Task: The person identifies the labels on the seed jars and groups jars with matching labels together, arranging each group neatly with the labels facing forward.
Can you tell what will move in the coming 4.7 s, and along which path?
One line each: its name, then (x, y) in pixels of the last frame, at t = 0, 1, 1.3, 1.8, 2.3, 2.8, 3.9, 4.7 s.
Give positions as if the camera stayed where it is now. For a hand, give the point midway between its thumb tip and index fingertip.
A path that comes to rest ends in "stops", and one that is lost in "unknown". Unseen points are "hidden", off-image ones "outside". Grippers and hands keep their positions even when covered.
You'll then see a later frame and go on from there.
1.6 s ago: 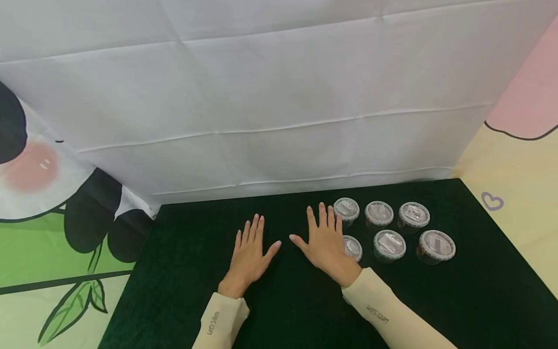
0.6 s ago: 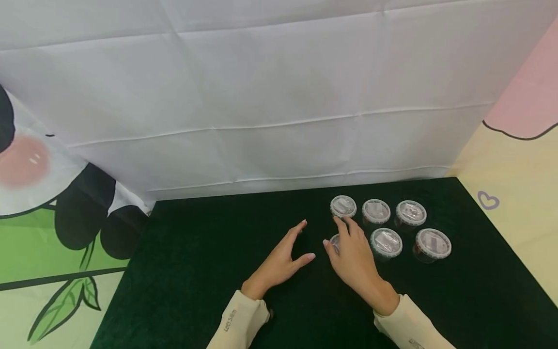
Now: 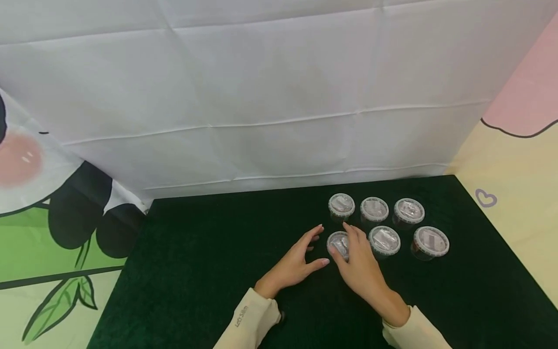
seed jar with purple label: (339, 248) (341, 248) (336, 248) (326, 248) (318, 248) (312, 244) (310, 243) (307, 246)
left hand: (316, 241) (324, 243) (318, 242) (309, 240) (302, 237) (297, 234) (295, 235) (293, 235)
right hand: (329, 235) (337, 245) (332, 244) (323, 243) (316, 240) (314, 237) (311, 235) (308, 234)

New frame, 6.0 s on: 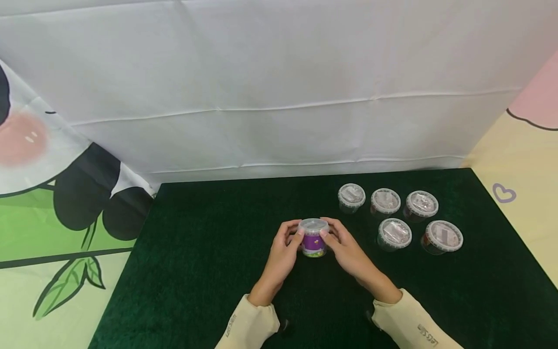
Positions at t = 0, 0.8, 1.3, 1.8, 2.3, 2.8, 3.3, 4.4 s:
seed jar with purple label: (313, 238) (311, 239) (312, 239) (315, 239) (313, 240) (312, 238) (313, 239) (292, 231)
left hand: (294, 224) (294, 225) (295, 228) (295, 227) (296, 226) (296, 226) (295, 226) (277, 220)
right hand: (314, 224) (314, 223) (313, 226) (315, 225) (313, 224) (314, 223) (313, 224) (290, 218)

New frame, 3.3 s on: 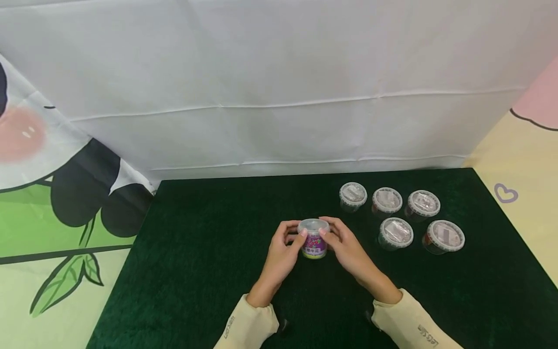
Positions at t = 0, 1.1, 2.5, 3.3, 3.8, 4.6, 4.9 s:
seed jar with purple label: (314, 238) (292, 230) (244, 209) (238, 205) stops
left hand: (296, 225) (277, 218) (230, 203) (223, 202) (224, 204) (225, 197) (234, 196)
right hand: (314, 223) (291, 216) (242, 201) (235, 199) (236, 202) (252, 195) (265, 194)

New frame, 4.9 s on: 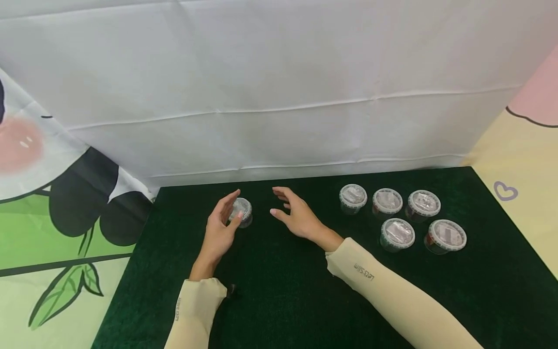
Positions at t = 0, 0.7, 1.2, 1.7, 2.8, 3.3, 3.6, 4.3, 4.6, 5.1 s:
seed jar with teal label: (352, 200) (352, 200) (352, 200) (352, 200) (352, 200) (352, 201) (351, 202) (338, 208) (328, 216) (318, 226)
left hand: (234, 201) (275, 208) (297, 208) (312, 204) (328, 197) (332, 197) (329, 199) (315, 205) (307, 206) (302, 211)
right hand: (265, 198) (299, 196) (328, 198) (340, 201) (347, 205) (348, 204) (346, 202) (335, 203) (326, 209) (319, 213)

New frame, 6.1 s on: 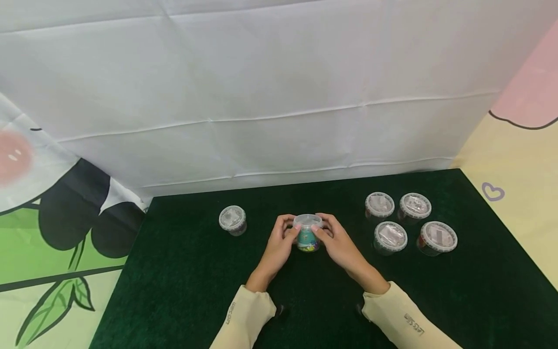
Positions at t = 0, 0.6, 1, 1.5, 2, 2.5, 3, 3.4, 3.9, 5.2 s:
seed jar with teal label: (308, 233) (306, 234) (305, 235) (306, 235) (304, 233) (307, 235) (305, 234) (305, 236) (303, 236) (297, 214)
right hand: (308, 220) (309, 220) (305, 221) (307, 220) (306, 221) (308, 220) (308, 220) (305, 222) (303, 222) (295, 208)

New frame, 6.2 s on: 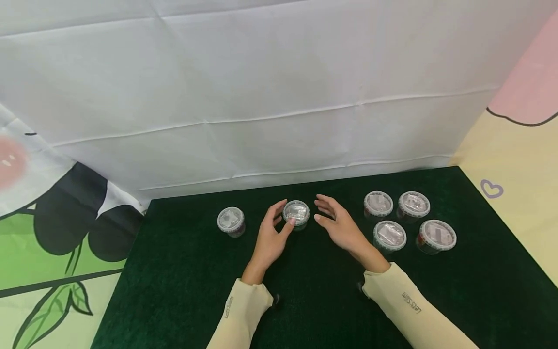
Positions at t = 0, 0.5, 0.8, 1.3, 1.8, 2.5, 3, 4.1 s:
left hand: (283, 209) (298, 214) (310, 219) (323, 224) (332, 227) (350, 235) (357, 236) (366, 238)
right hand: (308, 205) (323, 205) (334, 206) (354, 207) (372, 212) (388, 220) (391, 229) (387, 237)

